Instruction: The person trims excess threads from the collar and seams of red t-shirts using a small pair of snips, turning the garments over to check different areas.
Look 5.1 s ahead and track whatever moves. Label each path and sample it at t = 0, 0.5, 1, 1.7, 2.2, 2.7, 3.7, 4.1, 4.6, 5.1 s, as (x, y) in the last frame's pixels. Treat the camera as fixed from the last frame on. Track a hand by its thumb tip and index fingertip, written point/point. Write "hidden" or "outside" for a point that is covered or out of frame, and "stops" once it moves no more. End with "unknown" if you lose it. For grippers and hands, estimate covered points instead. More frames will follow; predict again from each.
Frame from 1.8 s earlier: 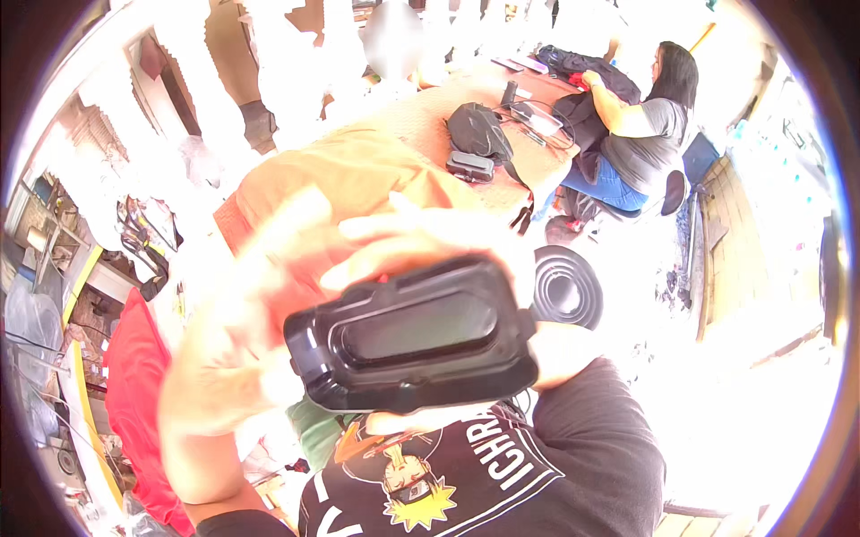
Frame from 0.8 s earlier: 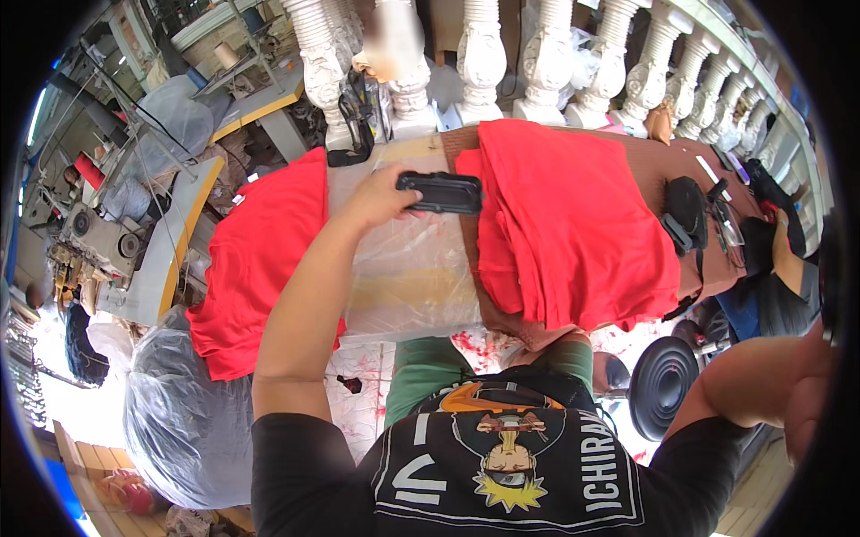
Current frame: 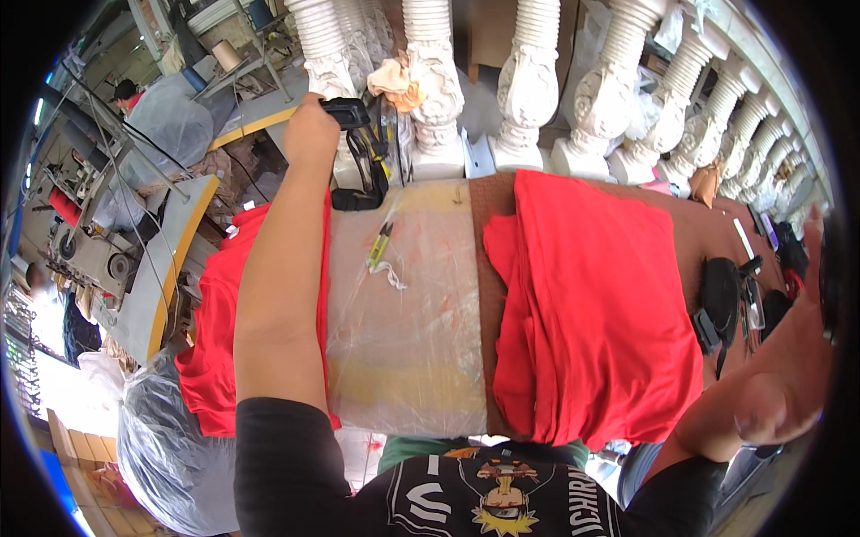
black plastic case: (343, 113) (366, 98) (382, 115) hidden hidden hidden hidden hidden hidden hidden
red t-shirt: (598, 309) (598, 309) (598, 309) (598, 309) (598, 309) (592, 323) (617, 338) (581, 291) (284, 273) (494, 423)
red t-shirt: hidden hidden hidden hidden hidden hidden hidden (646, 421) (646, 421) (656, 381)
left hand: (324, 117)/(319, 106) (372, 110)/(364, 92) (403, 138)/(398, 116) (556, 356)/(540, 318) (551, 331)/(564, 297) (649, 421)/(653, 387) (655, 386)/(653, 365) (718, 75)/(659, 29) (276, 98)/(270, 121) (634, 404)/(652, 352)
right hand: (756, 371)/(810, 244) (634, 319)/(661, 238) outside unknown

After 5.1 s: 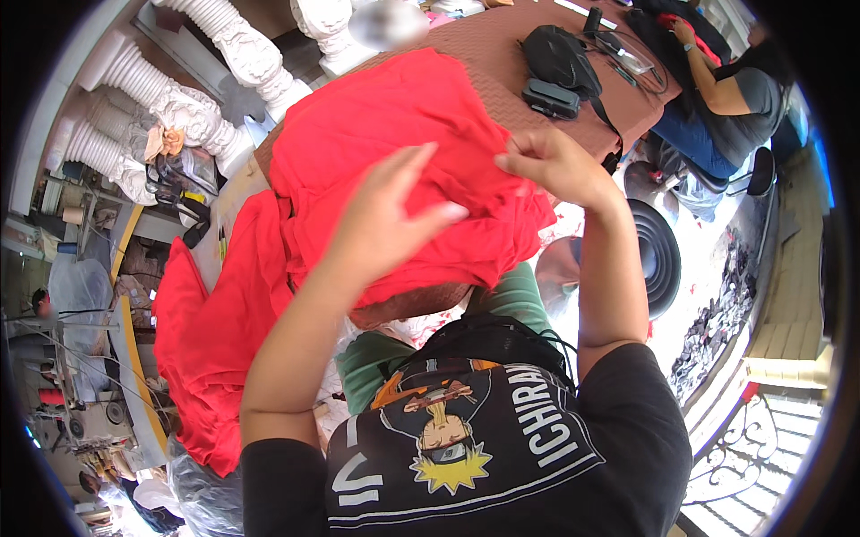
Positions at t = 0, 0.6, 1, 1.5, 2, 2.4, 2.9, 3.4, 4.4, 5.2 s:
red t-shirt: (396, 168) (432, 159) (418, 161) (358, 115) outside (470, 31) stops
red t-shirt: hidden hidden hidden hidden (411, 173) (411, 173) (406, 180) (416, 181) (399, 180) (334, 111)
left hand: (445, 207)/(423, 148) (369, 116)/(358, 111) (420, 175)/(410, 139) (313, 270)/(302, 225) (243, 247)/(241, 221) (372, 231)/(378, 211) (477, 215)/(457, 174) (370, 148)/(370, 126) (321, 112)/(321, 105) (459, 280)/(461, 239)
right hand: (497, 166)/(508, 176) (489, 229)/(502, 236) (473, 126)/(448, 172) (343, 33)/(334, 31) outside (539, 114)/(527, 109) (475, 163)/(474, 174) (507, 214)/(524, 214) (493, 189)/(494, 182) (274, 19)/(290, 24)

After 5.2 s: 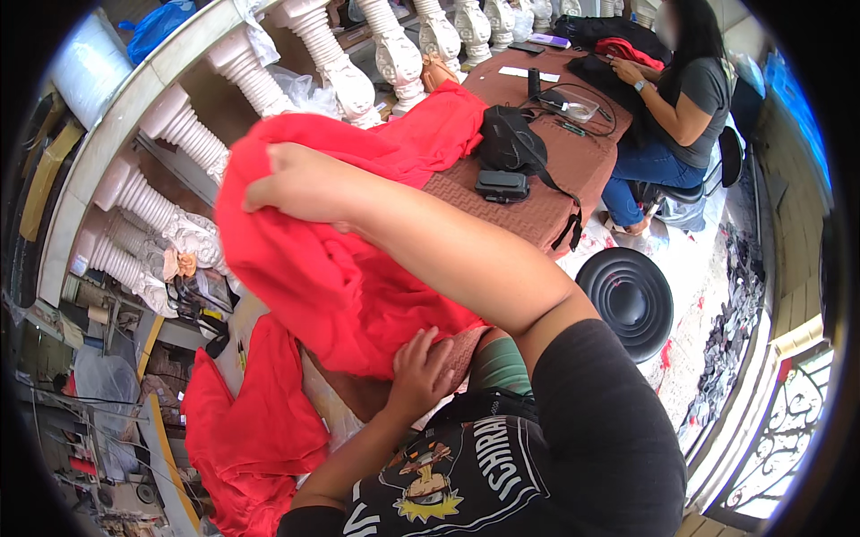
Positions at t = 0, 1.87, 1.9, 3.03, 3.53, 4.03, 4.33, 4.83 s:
red t-shirt: (316, 248) (419, 148) stops
red t-shirt: (410, 322) (410, 322) (410, 322) (395, 288) (232, 289) (160, 412) (251, 419) (251, 419)
left hand: (448, 371)/(442, 336) (462, 320)/(420, 281) (464, 319)/(422, 280) (393, 325)/(387, 311) (166, 288)/(176, 268) (40, 350)/(41, 334) (216, 358)/(207, 344) (374, 322)/(361, 297)
right hand: (249, 199)/(261, 198) (485, 90)/(483, 92) (488, 97)/(486, 100) (402, 265)/(405, 264) (443, 248)/(468, 220) (444, 242)/(461, 229) (422, 236)/(434, 223) (402, 252)/(404, 247)

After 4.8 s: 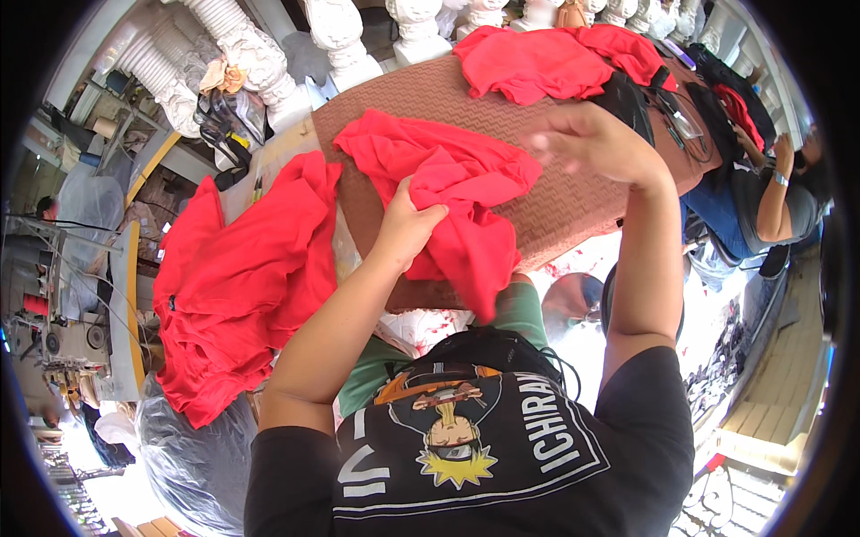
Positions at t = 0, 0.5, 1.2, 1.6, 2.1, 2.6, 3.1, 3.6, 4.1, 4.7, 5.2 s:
yellow-green thread snips: (257, 189) (257, 189) (257, 189) (257, 189) (257, 189) (257, 189) (257, 189) (257, 189) (259, 196) (224, 231) (514, 140)
red t-shirt: (306, 282) (306, 282) (306, 282) (306, 282) (306, 282) (315, 306) (228, 321) (202, 191) (376, 206) stops
red t-shirt: (249, 275) (249, 275) (249, 275) (249, 275) (249, 275) (240, 280) (212, 258) (260, 73) (382, 143) stops
red t-shirt: (450, 195) (468, 172) (540, 27) (543, 61) stops
left hand: (446, 203)/(439, 172) (425, 229)/(425, 196) (397, 287)/(396, 268) (414, 323)/(448, 301) outside outside (165, 532)/(162, 502) (222, 251)/(225, 243) (274, 214)/(266, 208) (244, 235)/(241, 239) (370, 198)/(360, 188)
right hand: (535, 144)/(528, 142) (481, 105)/(469, 95) (590, 20)/(584, 20) (628, 400)/(550, 403) (609, 483)/(545, 484) (302, 226)/(311, 223) (225, 150)/(221, 148) outside (533, 87)/(544, 80) (430, 189)/(418, 176) (495, 146)/(480, 143)

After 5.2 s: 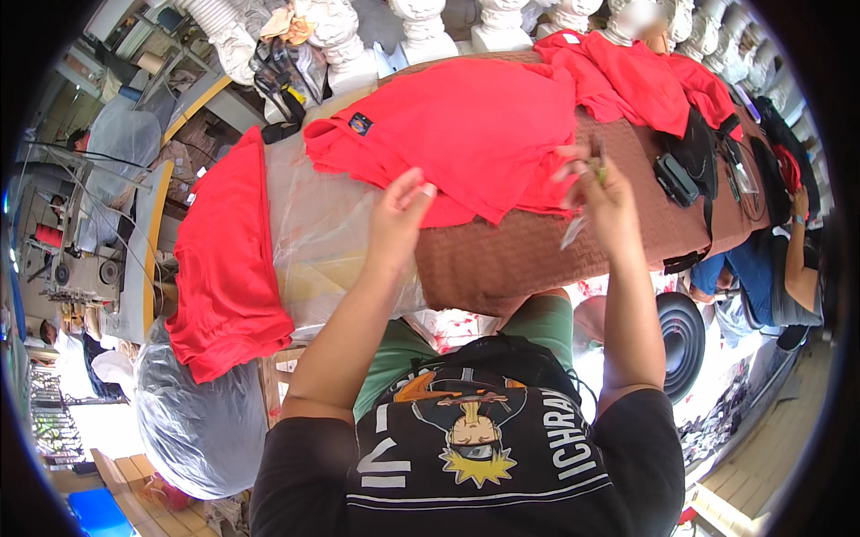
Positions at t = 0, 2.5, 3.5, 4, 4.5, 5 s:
yellow-green thread snips: (598, 161) hidden (665, 219) (617, 244) (559, 232) (591, 255)
red t-shirt: (457, 132) (405, 11) (470, 171) (471, 192) (463, 180) (449, 192)
left hand: (433, 186)/(422, 172) (68, 201)/(99, 117) (528, 252)/(528, 243) (552, 283)/(551, 278) (416, 176)/(417, 170) (456, 240)/(460, 223)

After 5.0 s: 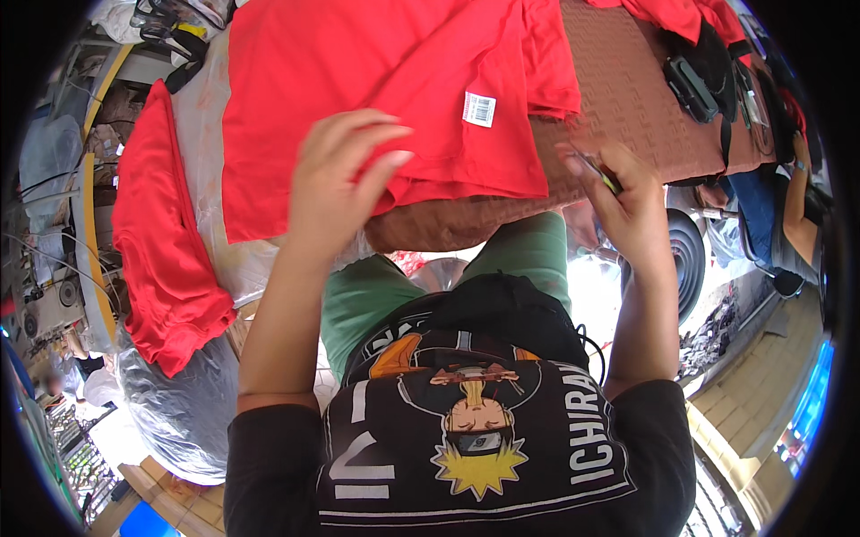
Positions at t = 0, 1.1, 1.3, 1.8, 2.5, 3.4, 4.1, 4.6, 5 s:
yellow-green thread snips: (599, 175) (509, 170) (509, 172) (510, 173) (520, 160) (483, 179) (599, 132) (562, 124) (552, 156)
red t-shirt: (383, 94) (383, 113) (383, 114) (378, 114) (381, 117) (378, 119) (384, 93) (391, 82) (394, 85)
left hand: (401, 159)/(404, 135) (468, 196)/(463, 169) (463, 189)/(459, 169) (455, 156)/(451, 154) (430, 211)/(410, 178) (450, 209)/(452, 199) (475, 131)/(476, 125) (472, 120)/(483, 121) (475, 123)/(486, 129)
right hand: (567, 176)/(566, 148) (496, 178)/(497, 160) (498, 177)/(497, 163) (497, 182)/(496, 164) (511, 174)/(514, 153) (490, 189)/(486, 171) (551, 139)/(548, 143) (531, 124)/(532, 124) (554, 163)/(556, 148)

